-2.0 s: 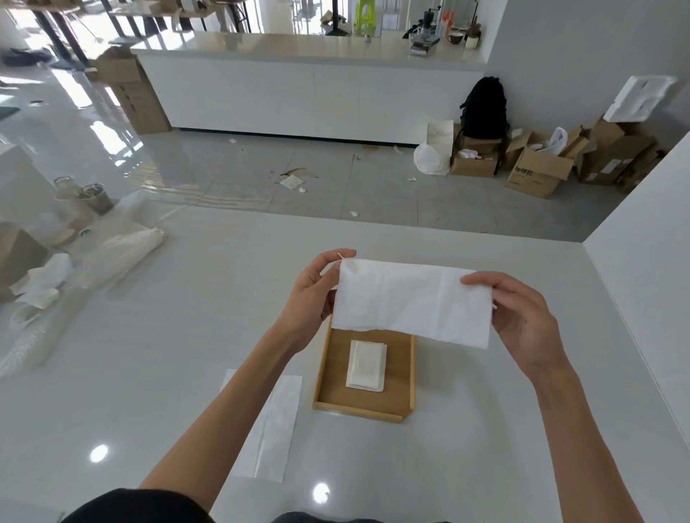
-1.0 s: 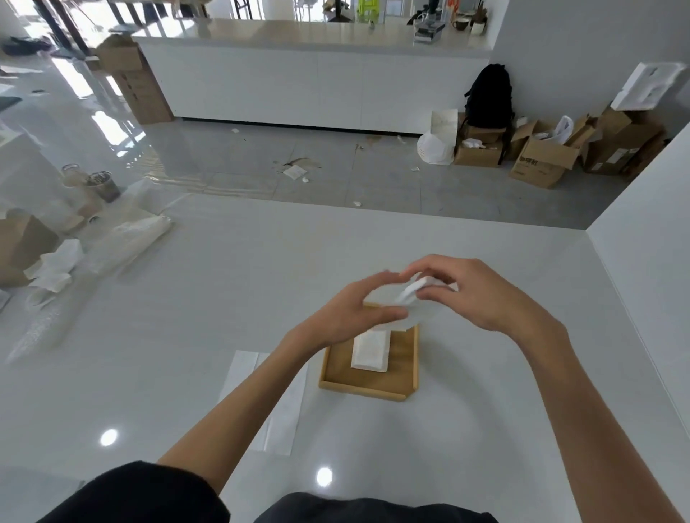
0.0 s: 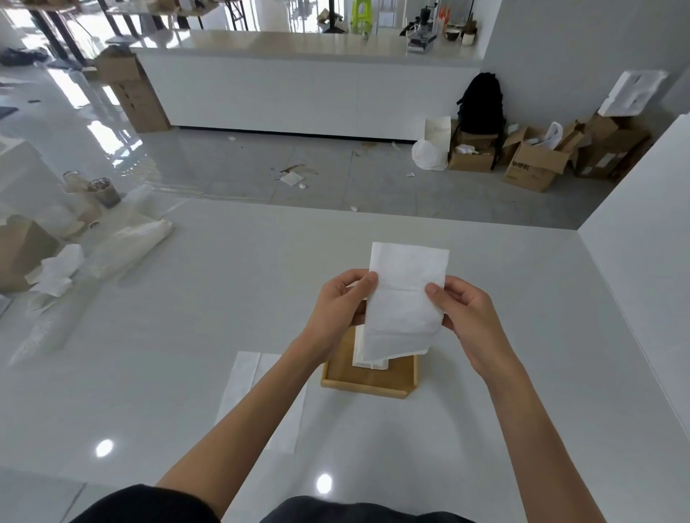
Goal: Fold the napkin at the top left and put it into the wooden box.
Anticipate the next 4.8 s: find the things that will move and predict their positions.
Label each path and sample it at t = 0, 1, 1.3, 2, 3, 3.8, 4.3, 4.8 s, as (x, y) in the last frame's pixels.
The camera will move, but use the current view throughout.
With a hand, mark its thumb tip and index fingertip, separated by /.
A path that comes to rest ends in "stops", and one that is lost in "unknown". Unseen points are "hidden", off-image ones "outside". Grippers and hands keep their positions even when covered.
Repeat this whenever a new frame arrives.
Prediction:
white paper napkin: (405, 300) (409, 290) (409, 279) (411, 271) (408, 278) (405, 273) (401, 278) (400, 300)
left hand: (373, 275)/(384, 280) (372, 267)/(387, 264) (367, 244)/(384, 237) (381, 253)/(390, 241) (376, 262)/(389, 258) (380, 262)/(384, 259) (380, 274)/(379, 260) (387, 283)/(393, 288)
right hand: (431, 285)/(422, 280) (439, 267)/(427, 262) (444, 257)/(433, 254) (456, 234)/(439, 228) (429, 263)/(422, 255) (440, 268)/(420, 273) (424, 259)/(419, 253) (407, 267)/(402, 253)

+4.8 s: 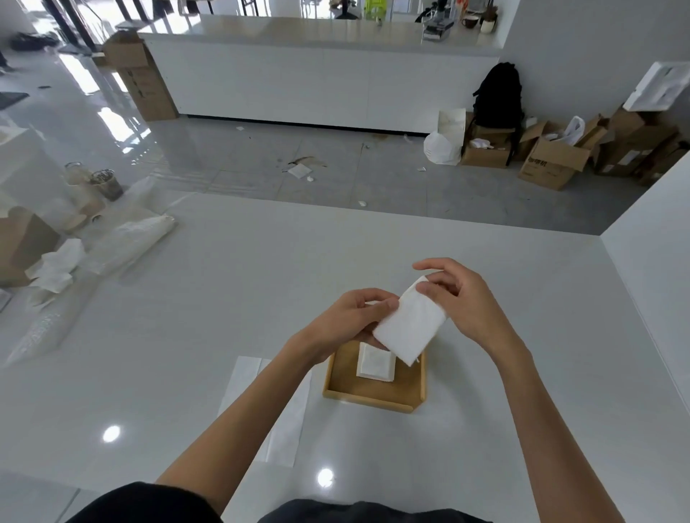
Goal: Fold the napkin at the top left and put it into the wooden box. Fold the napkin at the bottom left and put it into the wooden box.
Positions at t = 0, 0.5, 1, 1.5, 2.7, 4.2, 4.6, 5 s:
white paper napkin: (411, 320) (386, 331) (377, 354) (377, 350) (379, 346) (375, 357) stops
white paper napkin: (266, 411) (266, 411) (266, 411) (266, 411) (266, 411) (241, 381) (310, 350) (389, 342)
left hand: (396, 302)/(403, 306) (370, 315)/(379, 326) (367, 362)/(375, 343) (367, 365)/(372, 338) (369, 364)/(369, 330) (230, 387)/(220, 381) (252, 355)/(267, 347) (337, 303)/(336, 288)
right hand: (420, 284)/(414, 268) (402, 316)/(410, 290) (386, 367)/(384, 352) (386, 367)/(383, 348) (389, 367)/(389, 346) (240, 373)/(244, 326) (335, 310)/(344, 286) (433, 303)/(467, 271)

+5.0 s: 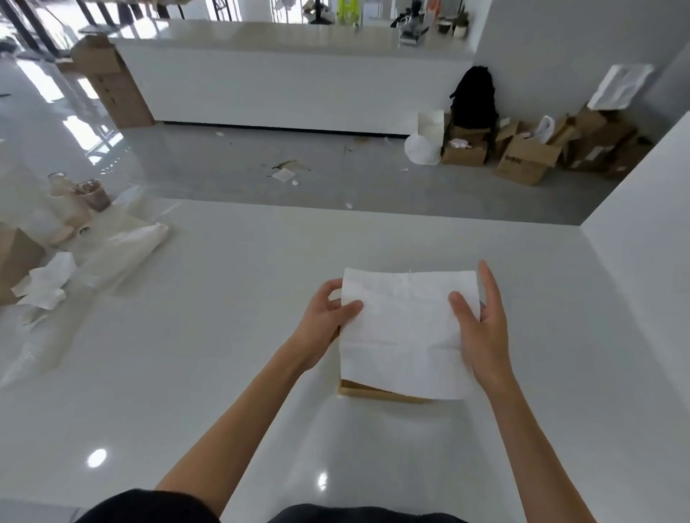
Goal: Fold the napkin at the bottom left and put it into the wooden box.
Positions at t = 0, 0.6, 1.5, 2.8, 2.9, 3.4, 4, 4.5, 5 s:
white paper napkin: (409, 333) (473, 305) (382, 308) (431, 296) (453, 303) (416, 301) (420, 301) (432, 299) (428, 305)
left hand: (360, 299)/(355, 285) (444, 299)/(447, 273) (353, 283)/(331, 254) (400, 288)/(388, 252) (432, 298)/(425, 273) (411, 267)/(412, 273) (395, 299)/(399, 282) (404, 298)/(408, 301) (398, 288)/(404, 279)
right hand: (452, 292)/(481, 261) (457, 276)/(428, 265) (422, 298)/(427, 263) (435, 270)/(437, 268) (427, 273)/(426, 271) (463, 259)/(426, 282) (445, 281)/(443, 272) (457, 277)/(456, 270) (454, 286)/(450, 278)

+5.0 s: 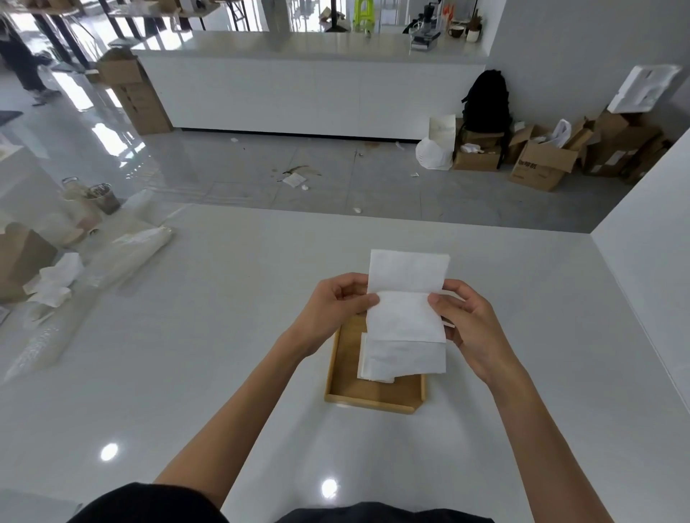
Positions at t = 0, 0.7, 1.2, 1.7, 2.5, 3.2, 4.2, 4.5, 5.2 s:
white paper napkin: (408, 314) (410, 316) (394, 310) (401, 311) (401, 311) (391, 342) (378, 354) stops
left hand: (373, 295)/(380, 286) (377, 300)/(386, 293) (369, 288)/(376, 280) (376, 300)/(376, 291) (356, 282)/(370, 290) (379, 321)/(385, 324) (368, 367)/(371, 344) (368, 368)/(370, 340) (372, 365)/(367, 333)
right hand: (431, 295)/(428, 286) (445, 291)/(431, 292) (416, 300)/(418, 282) (420, 303)/(419, 287) (436, 301)/(422, 302) (399, 315)/(395, 292) (387, 366)/(385, 350) (388, 367)/(386, 351) (383, 368)/(390, 340)

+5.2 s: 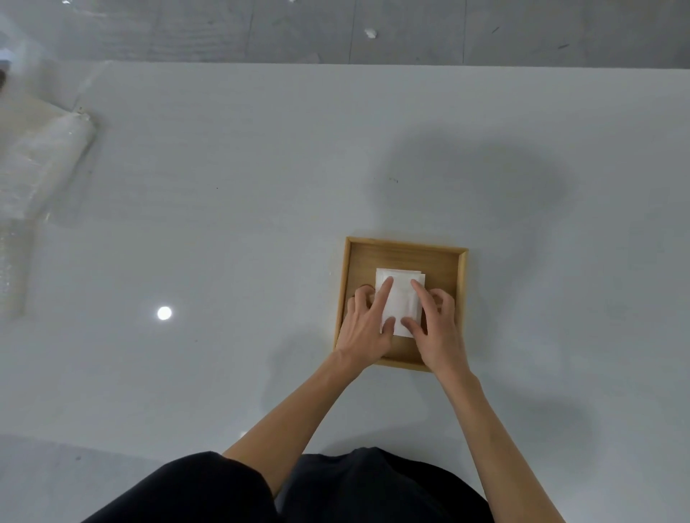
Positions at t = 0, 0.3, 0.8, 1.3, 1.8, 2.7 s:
left hand: (392, 319)/(385, 277) (393, 315)/(387, 277) (381, 295)/(377, 283) (349, 293)/(349, 279) (340, 304)/(336, 288) (365, 320)/(370, 289)
right hand: (405, 320)/(416, 283) (402, 317)/(417, 278) (432, 297)/(437, 282) (457, 305)/(463, 298) (458, 313)/(465, 307) (422, 319)/(431, 297)

